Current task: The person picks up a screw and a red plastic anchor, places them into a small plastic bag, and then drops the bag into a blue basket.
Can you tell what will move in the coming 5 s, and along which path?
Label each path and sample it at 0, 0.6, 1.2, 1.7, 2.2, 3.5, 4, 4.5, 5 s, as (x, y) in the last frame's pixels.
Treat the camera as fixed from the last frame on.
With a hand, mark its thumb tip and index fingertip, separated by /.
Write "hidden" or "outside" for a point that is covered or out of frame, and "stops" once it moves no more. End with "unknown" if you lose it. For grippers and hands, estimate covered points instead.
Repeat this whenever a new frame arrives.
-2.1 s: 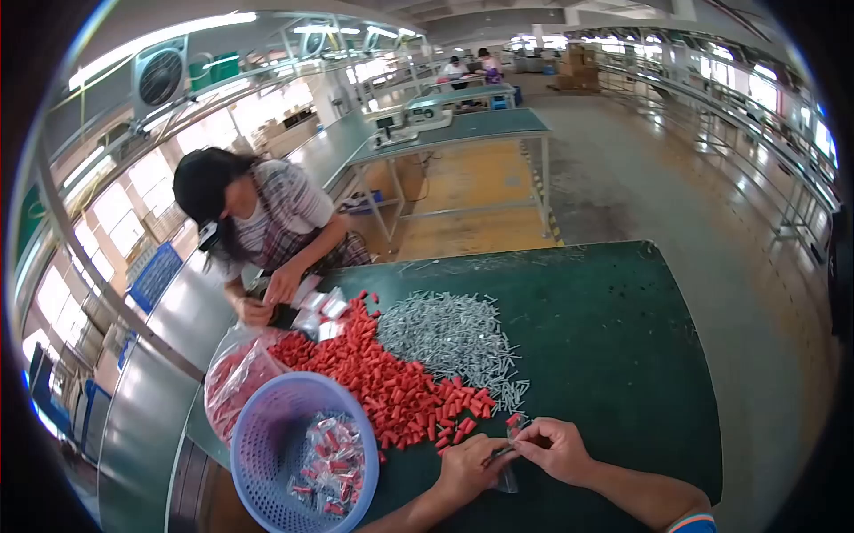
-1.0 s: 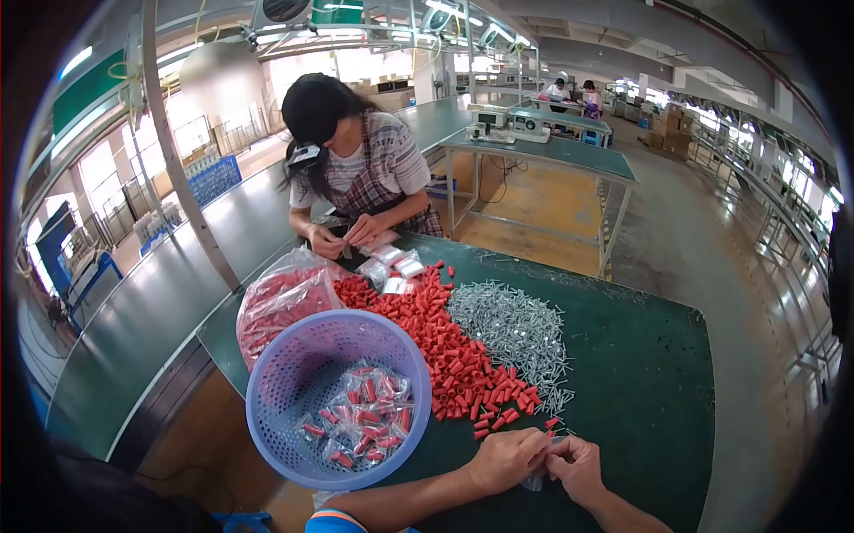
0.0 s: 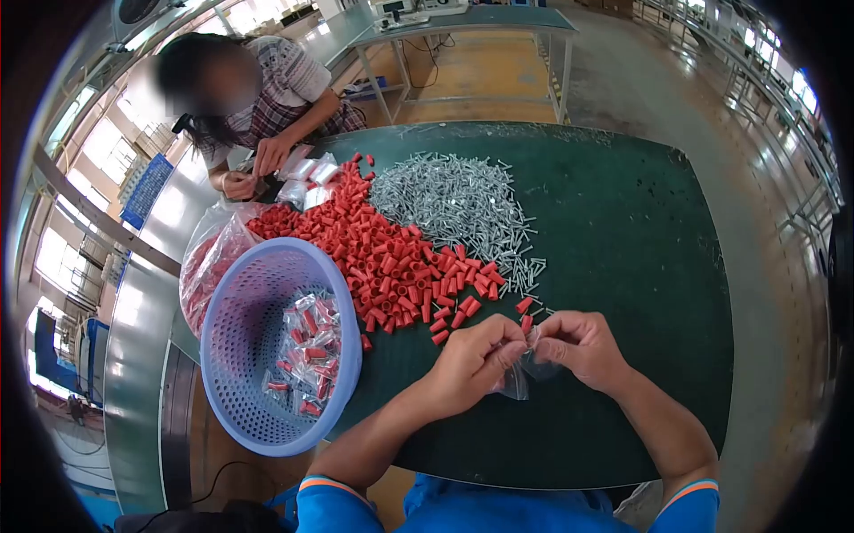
small clear zip bag: (535, 354) (527, 363) (516, 352) (526, 328) (514, 332) (518, 341) (475, 301) (476, 302) (496, 331)
red plastic anchor: (526, 324) (526, 324) (526, 324) (526, 324) (526, 324) (526, 324) (526, 324) (508, 288) (493, 308)
pinch of silver screws: hidden hidden (501, 260) (512, 269) (500, 313) (509, 329) (476, 309) (481, 312) hidden
left hand: (522, 346)/(518, 348) (512, 370)/(507, 367) (499, 360)/(495, 355) (507, 329)/(502, 323) (498, 336)/(493, 327) (502, 345)/(500, 332) (450, 301)/(450, 298) (458, 303)/(453, 298) (485, 332)/(484, 320)
right hand: (539, 343)/(533, 334) (527, 231)/(530, 201) (502, 246)/(502, 243) (520, 267)/(511, 262) (512, 314)/(504, 306) (516, 330)/(509, 315) (539, 322)/(522, 306) (513, 303)/(509, 296) (505, 314)/(498, 299)

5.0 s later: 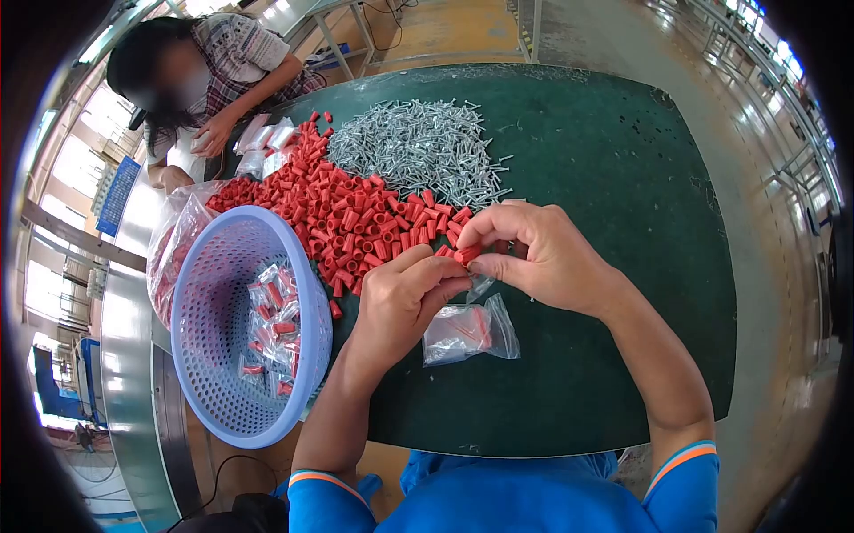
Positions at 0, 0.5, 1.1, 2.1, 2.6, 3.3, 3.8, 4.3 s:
small clear zip bag: (475, 281) (475, 276) (469, 270) (451, 245) (464, 261) (485, 262) (492, 265) (485, 249)
red plastic anchor: (467, 253) (462, 257) hidden (450, 246) hidden hidden (494, 267) (483, 250)
left hand: (462, 284)/(459, 270) (461, 283)/(459, 271) (464, 282)/(455, 270) (431, 260)/(424, 254) (450, 275)/(447, 263) (469, 274)/(466, 264) (472, 263)/(475, 253) (486, 277)/(480, 254)
right hand: (482, 260)/(472, 242) (490, 264)/(472, 247) (496, 258)/(471, 249) (468, 259)/(447, 229) (468, 260)/(459, 245) (490, 248)/(481, 231) (497, 249)/(489, 235) (504, 243)/(495, 223)

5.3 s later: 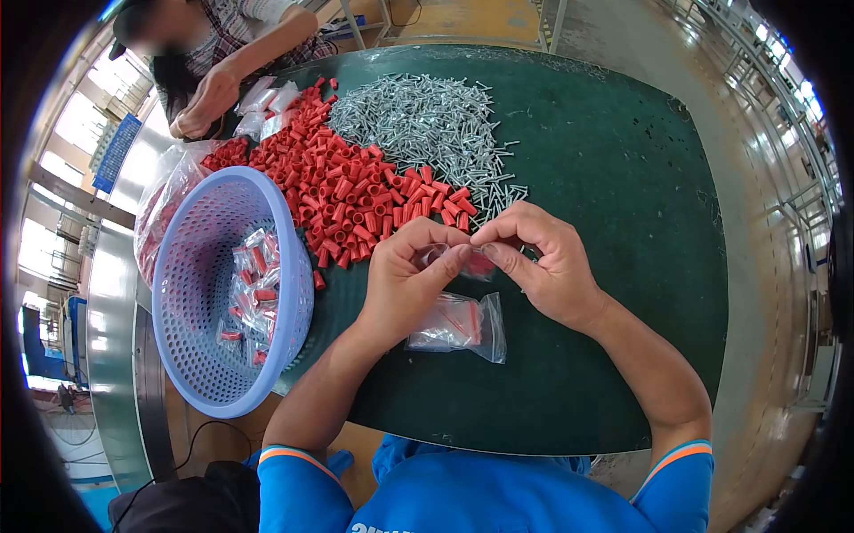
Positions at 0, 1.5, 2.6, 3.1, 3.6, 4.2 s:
left hand: (464, 252)/(467, 243) (464, 256)/(464, 251) (462, 262)/(456, 261) (472, 256)/(465, 251) (468, 263)/(459, 256) (420, 223)/(455, 225)
right hand: (488, 251)/(482, 240) (493, 250)/(499, 246) (488, 247)/(493, 246) (486, 250)/(482, 250) (486, 244)/(500, 253) unknown

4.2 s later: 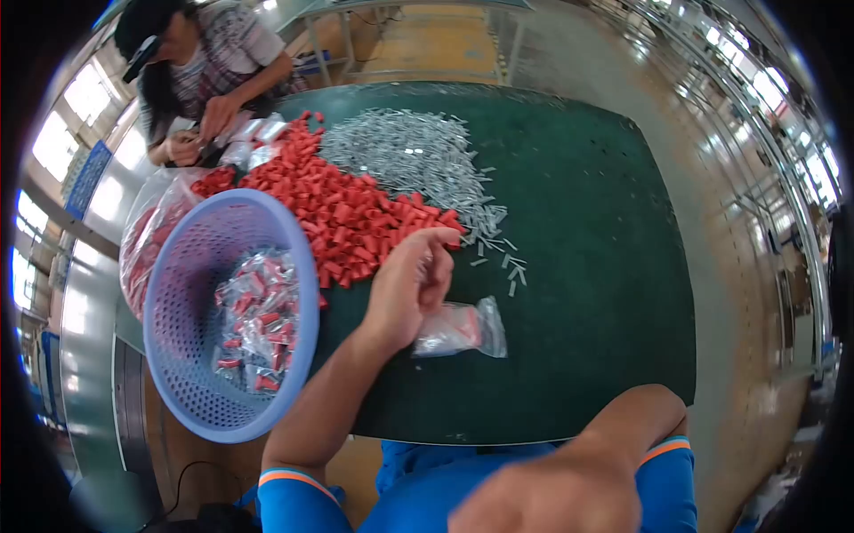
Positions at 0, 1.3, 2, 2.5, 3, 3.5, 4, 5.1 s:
small clear zip bag: hidden (479, 238) (476, 247) (480, 270) (473, 268) (469, 262) (474, 261) (499, 264)
left hand: (425, 238)/(455, 239) (463, 244)/(468, 246) (459, 240)/(459, 243) (471, 259)/(474, 250) (469, 260)/(456, 269) (465, 273)/(456, 274) (465, 266)/(471, 262) (492, 279)/(489, 265)

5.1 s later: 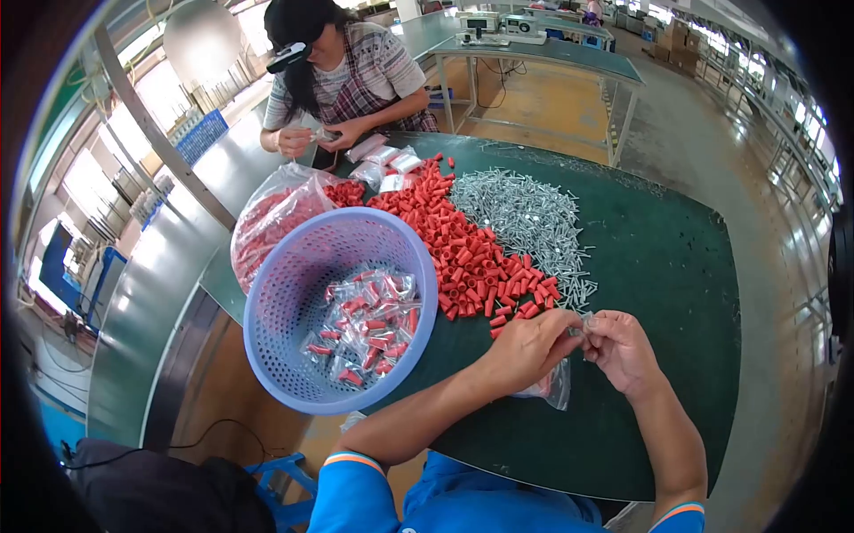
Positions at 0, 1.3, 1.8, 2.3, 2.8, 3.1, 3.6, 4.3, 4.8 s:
small clear zip bag: (583, 329) (584, 361) (573, 365) (574, 352) (564, 338) (563, 345) (561, 339) (544, 300) (532, 296)
red plastic anchor: hidden hidden (538, 301) (543, 304) (581, 299) (574, 308) (562, 324) (544, 304) (534, 301)
left hand: (575, 340)/(576, 328) (577, 362)/(572, 359) (560, 371)/(556, 366) (559, 361)/(557, 356) (550, 350)/(546, 341) (550, 346)/(550, 335) (546, 340)/(547, 334) (526, 309)/(528, 304) (511, 299)/(510, 298)
right hand: (592, 321)/(600, 334) outside (547, 312)/(541, 295) (552, 317)/(550, 304) (576, 286)/(569, 281) (561, 329)/(555, 320) (571, 326)/(565, 293) (589, 311)/(584, 300) (621, 352)/(611, 339)

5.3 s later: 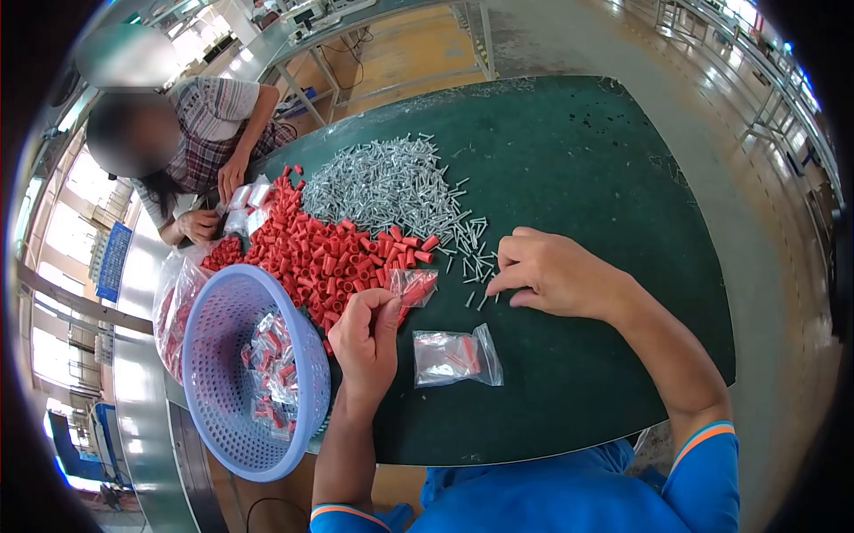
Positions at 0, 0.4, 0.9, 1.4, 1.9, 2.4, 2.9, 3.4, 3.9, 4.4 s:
small clear zip bag: (414, 286) (404, 283) (394, 285) (393, 288) (386, 285) (380, 283) (382, 283) (434, 306) (425, 313) (436, 307)
red plastic anchor: (416, 290) (407, 287) (400, 287) (400, 288) (393, 286) (387, 284) (390, 285) (440, 310) stops
pinch of silver screws: hidden (456, 287) (467, 306) (453, 307) (448, 308) (453, 314) (423, 280) (426, 271) (417, 298) (433, 306)
left hand: (392, 299)/(386, 299) (386, 298)/(380, 298) (385, 303)/(377, 303) (388, 306)/(377, 305) (379, 301)/(373, 301) (371, 300)/(364, 300) (374, 297)/(368, 295) (422, 317)/(417, 309) stops
right hand: (515, 304)/(499, 292) (477, 311)/(463, 290) (488, 309)/(482, 298) (467, 306)/(461, 298) (461, 298)/(467, 298) (466, 315)/(471, 310) (437, 286)/(447, 281) (434, 280)/(437, 271) (432, 302)/(434, 293) (448, 293)/(424, 279)

